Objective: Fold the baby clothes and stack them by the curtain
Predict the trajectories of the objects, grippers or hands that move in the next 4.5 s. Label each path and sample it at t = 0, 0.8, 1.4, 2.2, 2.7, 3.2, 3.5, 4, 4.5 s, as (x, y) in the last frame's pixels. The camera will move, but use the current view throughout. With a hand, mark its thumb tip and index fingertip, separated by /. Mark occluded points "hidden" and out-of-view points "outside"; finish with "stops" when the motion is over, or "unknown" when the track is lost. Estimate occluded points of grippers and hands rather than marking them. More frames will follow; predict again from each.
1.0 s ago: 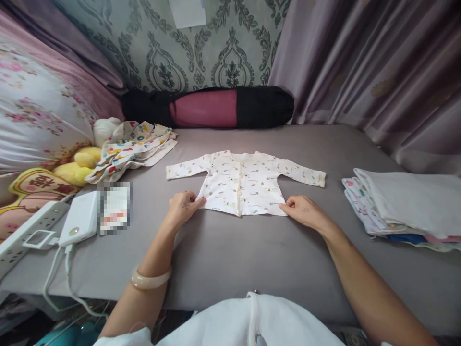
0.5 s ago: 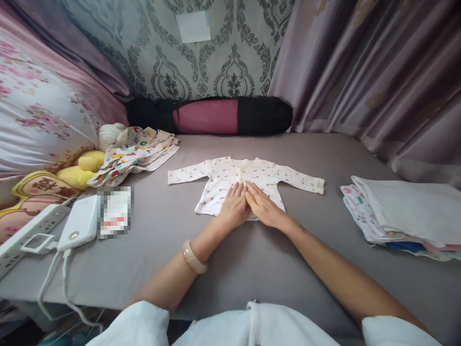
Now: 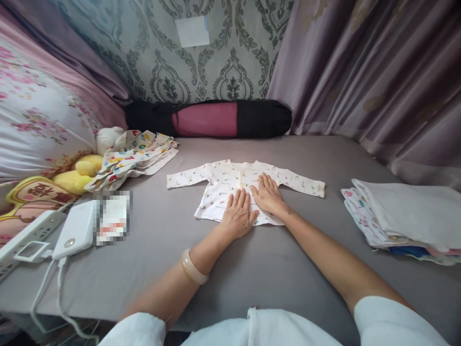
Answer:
left hand: (257, 211)/(248, 194) (252, 202)/(248, 192) (251, 201)/(241, 185) (244, 194)/(227, 181) (243, 194)/(225, 181) (242, 195)/(225, 182) (242, 195)/(226, 183) (266, 220)/(260, 197) (272, 236)/(277, 229)
right hand: (252, 187)/(260, 177) (256, 162)/(256, 163) (257, 161)/(254, 160) (230, 159)/(227, 159) (234, 165)/(231, 159) (249, 178)/(255, 170) (255, 179)/(263, 171) (260, 182)/(264, 173) (266, 178)/(267, 170)

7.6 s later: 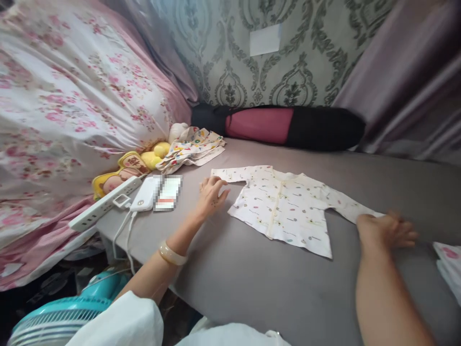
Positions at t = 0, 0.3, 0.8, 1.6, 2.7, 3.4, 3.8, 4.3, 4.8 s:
left hand: (228, 190)/(228, 185) (261, 193)/(262, 190) (299, 196)/(303, 194) (324, 206)/(323, 190) (311, 197)/(310, 179) (283, 175)/(282, 176) (282, 183)/(288, 177) (278, 184)/(286, 175) (274, 184)/(279, 179)
right hand: (370, 217)/(387, 212) (373, 218)/(385, 213) (378, 219)/(376, 214) (390, 192)/(388, 191) (334, 179)/(339, 179) (339, 175)/(317, 174) (385, 186)/(358, 178) (295, 188)/(295, 178) (281, 187)/(286, 179)

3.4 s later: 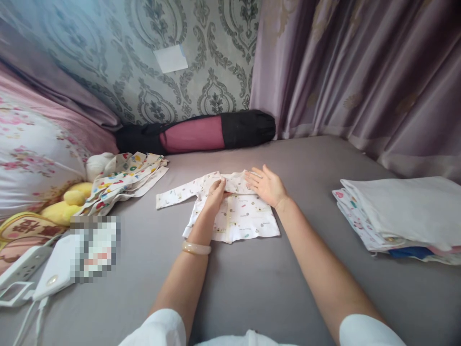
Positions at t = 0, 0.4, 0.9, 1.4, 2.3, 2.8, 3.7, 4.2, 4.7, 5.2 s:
left hand: (226, 177)/(228, 178) (228, 185)/(232, 177) (226, 186)/(231, 175) (224, 187)/(227, 180) (224, 186)/(226, 183) (227, 188)/(230, 185) (217, 186)/(219, 186) (213, 184)/(214, 182) (202, 181)/(203, 180) (185, 183)/(187, 182)
right hand: (263, 164)/(250, 168) (293, 162)/(278, 161) (239, 185)/(238, 176) (228, 188)/(232, 179) (251, 182)/(261, 174) (248, 179)/(257, 172) (237, 178)/(247, 171) (222, 182)/(227, 175) (219, 182)/(223, 174) (208, 186)/(214, 176)

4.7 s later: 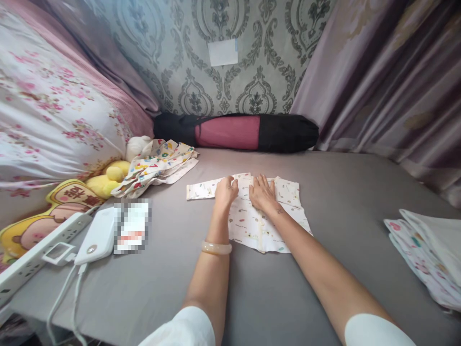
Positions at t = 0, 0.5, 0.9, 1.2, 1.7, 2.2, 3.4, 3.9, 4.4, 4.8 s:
left hand: (235, 181)/(235, 180) (218, 179)/(218, 179) (203, 184)/(198, 184) (201, 187)/(194, 185) (200, 187)/(199, 185) (200, 172)/(198, 173) (247, 172)/(244, 174) (247, 172)/(249, 175) (260, 187)/(253, 180) (253, 189)/(253, 179)
right hand: (251, 185)/(255, 177) (239, 187)/(244, 178) (240, 187)/(244, 178) (240, 187)/(244, 178) (240, 187)/(243, 179) (232, 190)/(233, 181) (271, 171)/(263, 178) (271, 170)/(262, 178) (273, 172)/(268, 180) (264, 189)/(260, 181)

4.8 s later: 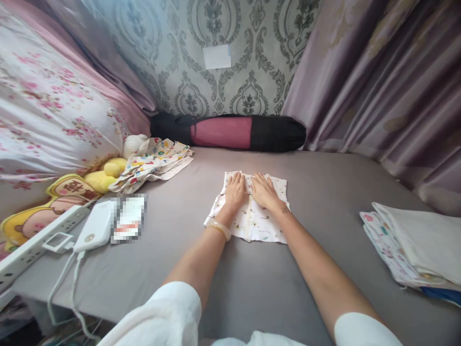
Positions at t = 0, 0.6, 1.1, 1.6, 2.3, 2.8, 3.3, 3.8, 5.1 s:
left hand: (244, 185)/(244, 176) (247, 184)/(242, 176) (243, 183)/(233, 175) (246, 185)/(241, 176) (249, 189)/(250, 181) (248, 188)/(242, 177) (244, 185)/(236, 177) (235, 191)/(226, 179) (217, 220)/(212, 210)
right hand: (253, 185)/(250, 178) (251, 189)/(251, 180) (255, 186)/(261, 179) (256, 186)/(261, 177) (253, 188)/(252, 179) (254, 188)/(257, 179) (259, 187)/(268, 180) (269, 194)/(273, 184) (291, 230)/(290, 219)

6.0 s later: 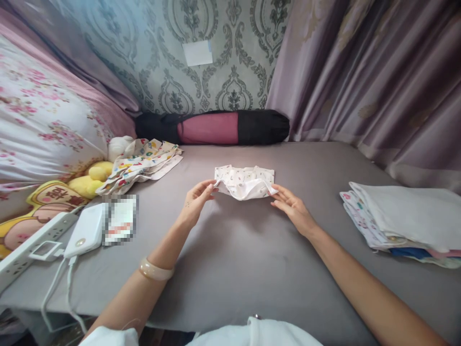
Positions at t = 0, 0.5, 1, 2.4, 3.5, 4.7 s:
left hand: (214, 186)/(216, 182) (223, 178)/(222, 171) (227, 179)/(225, 171) (249, 188)/(249, 183) (248, 185)/(248, 177) (244, 184)/(240, 176)
right hand: (274, 201)/(270, 185) (267, 196)/(267, 176) (263, 187)/(267, 172) (245, 166)/(245, 168) (246, 166)/(241, 161) (270, 171)/(267, 171)

